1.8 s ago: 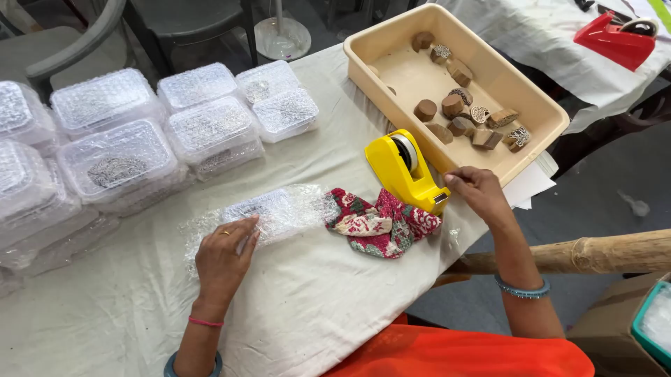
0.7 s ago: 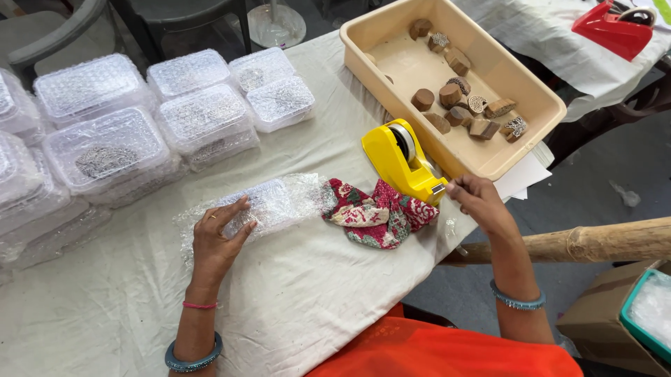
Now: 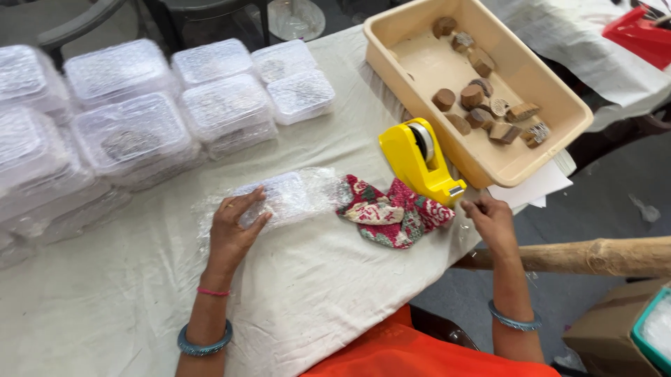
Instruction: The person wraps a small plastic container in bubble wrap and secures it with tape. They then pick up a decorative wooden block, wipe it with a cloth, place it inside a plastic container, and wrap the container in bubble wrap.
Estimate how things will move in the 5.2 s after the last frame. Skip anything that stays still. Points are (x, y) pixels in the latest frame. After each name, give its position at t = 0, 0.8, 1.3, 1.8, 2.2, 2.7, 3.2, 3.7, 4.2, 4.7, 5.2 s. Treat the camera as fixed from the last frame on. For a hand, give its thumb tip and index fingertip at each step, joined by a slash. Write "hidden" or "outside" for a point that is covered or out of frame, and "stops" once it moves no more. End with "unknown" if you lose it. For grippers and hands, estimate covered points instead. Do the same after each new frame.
small plastic container in bubble wrap: (275, 200) (274, 210) (276, 208) (279, 204) (271, 206) (272, 205) (271, 207) (267, 213) (272, 211) stops
strip of clear tape: (460, 200) (276, 205) (278, 200) hidden hidden hidden hidden hidden hidden hidden hidden
left hand: (271, 216)/(263, 186) (275, 220)/(261, 185) (277, 220)/(263, 185) (277, 219)/(264, 185) (266, 212)/(258, 186) (217, 215)/(198, 192) (217, 210)/(224, 206) (238, 258)/(223, 230) (233, 223)/(220, 212) (226, 219)/(216, 216) (233, 211)/(211, 198)
right hand: (464, 204)/(466, 210) (277, 207)/(286, 201) (282, 204)/(286, 191) (283, 191)/(291, 167) (289, 209)/(279, 189) (256, 218)/(244, 187) (246, 212)/(236, 188) (236, 213)/(240, 205) (243, 233)/(239, 212) (241, 231)/(239, 215) (240, 231)/(233, 203)

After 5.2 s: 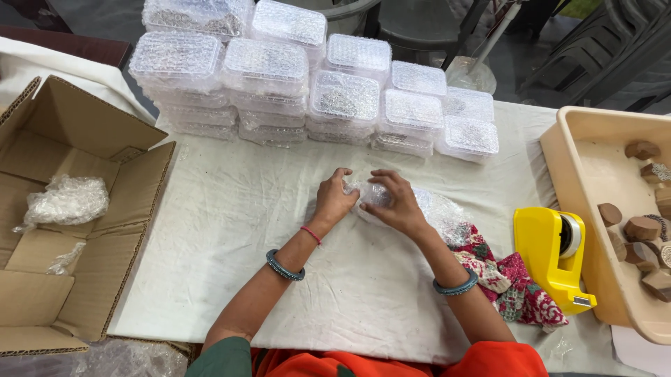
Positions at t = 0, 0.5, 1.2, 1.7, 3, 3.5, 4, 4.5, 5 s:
left hand: (359, 190)/(348, 171) (361, 185)/(354, 173) (376, 193)/(365, 171) (369, 217)/(371, 192) (377, 203)/(381, 187) (378, 202)/(381, 192) (381, 200)/(384, 189) (379, 201)/(378, 187) (378, 203)/(376, 188)
right hand: (363, 206)/(369, 183) (373, 211)/(377, 185) (378, 214)/(382, 189) (383, 208)/(383, 192) (386, 199)/(386, 190) (400, 197)/(399, 184) (390, 218)/(394, 195) (598, 279)/(598, 274) (577, 282)/(572, 280)

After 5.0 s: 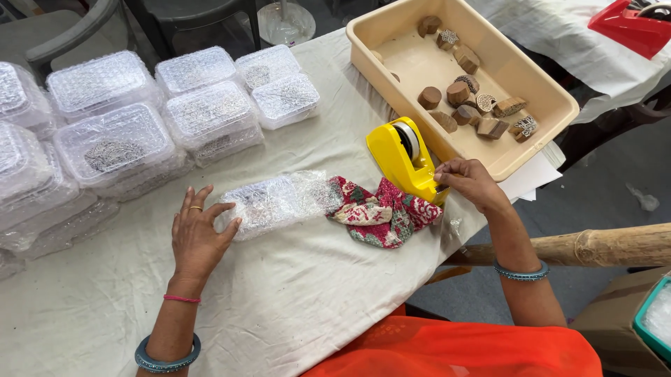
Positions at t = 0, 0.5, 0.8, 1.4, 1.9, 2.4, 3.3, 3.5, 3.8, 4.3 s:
strip of clear tape: hidden (441, 166) (447, 194) (445, 192) (453, 191) (256, 214) (255, 209) hidden hidden hidden
right hand: (438, 178)/(436, 177) (451, 175)/(452, 178) (453, 197)/(453, 203) (447, 193)/(450, 203) (460, 193)/(461, 202) (257, 215)/(274, 218) (253, 212)/(272, 188) (259, 208)/(267, 177) (271, 215)/(255, 197) (258, 231)/(249, 205)

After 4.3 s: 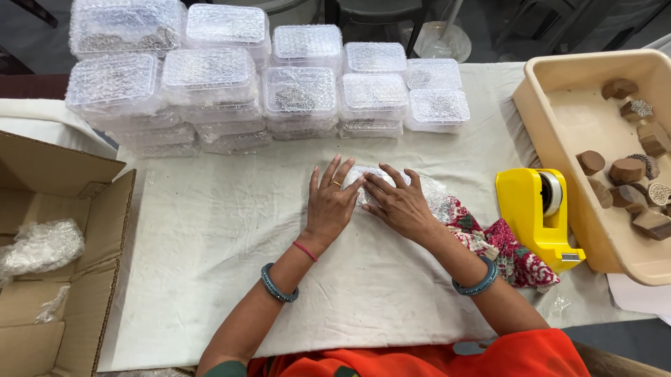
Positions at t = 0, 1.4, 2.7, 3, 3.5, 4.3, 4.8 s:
left hand: (356, 195)/(363, 178) (402, 207)/(409, 179) (409, 204)/(415, 179) (409, 204)/(416, 179) (408, 206)/(412, 175) (394, 193)/(401, 154) (391, 208)/(397, 177)
right hand: (365, 207)/(367, 182) (415, 193)/(417, 161) (411, 207)/(419, 182) (413, 207)/(424, 185) (415, 191)/(421, 176) (408, 197)/(404, 185) (403, 206)/(396, 184)

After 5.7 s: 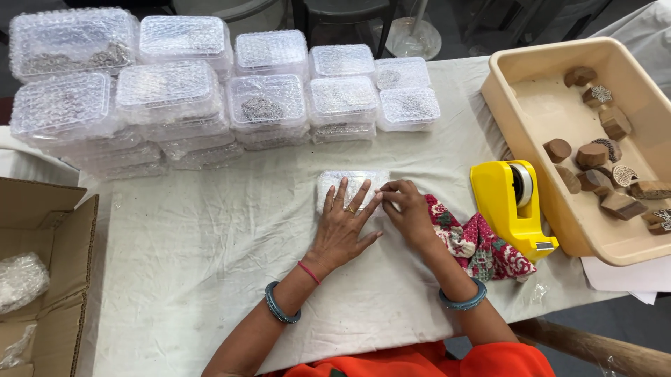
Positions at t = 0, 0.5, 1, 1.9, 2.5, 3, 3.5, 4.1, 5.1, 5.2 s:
strip of clear tape: hidden hidden hidden hidden hidden hidden (532, 207) (549, 245) stops
right hand: (385, 202)/(379, 189) (389, 192)/(387, 171) (390, 175)/(387, 172) (398, 186)/(390, 176) (398, 199)/(398, 181) (541, 220)/(536, 220) (540, 216)/(537, 220) (557, 255)/(555, 260) (551, 259)/(556, 268) (555, 258)/(558, 267)

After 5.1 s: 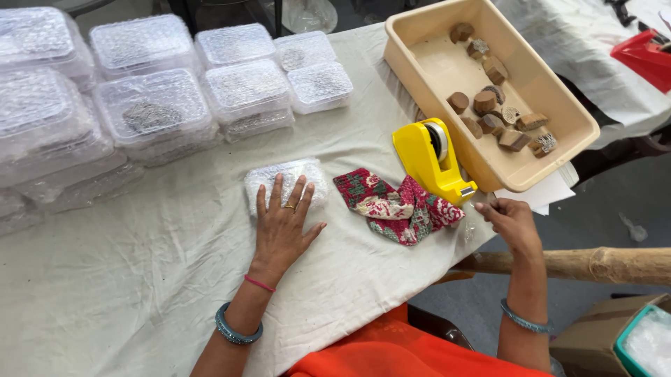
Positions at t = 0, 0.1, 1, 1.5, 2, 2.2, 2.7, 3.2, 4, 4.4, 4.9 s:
strip of clear tape: (473, 201) (475, 198) (307, 172) (303, 177) hidden hidden hidden hidden hidden hidden hidden
strip of clear tape: hidden hidden hidden hidden hidden hidden hidden hidden (459, 172) (468, 172) (472, 199)
right hand: (477, 205)/(482, 212) (480, 204)/(484, 211) (306, 171)/(313, 174) (303, 179)/(326, 163) (336, 165)/(333, 155) (327, 192)/(316, 176) (335, 188)/(327, 176) (333, 207)/(318, 195) (463, 179)/(461, 180) (476, 179)/(480, 182) (476, 202)/(473, 210)

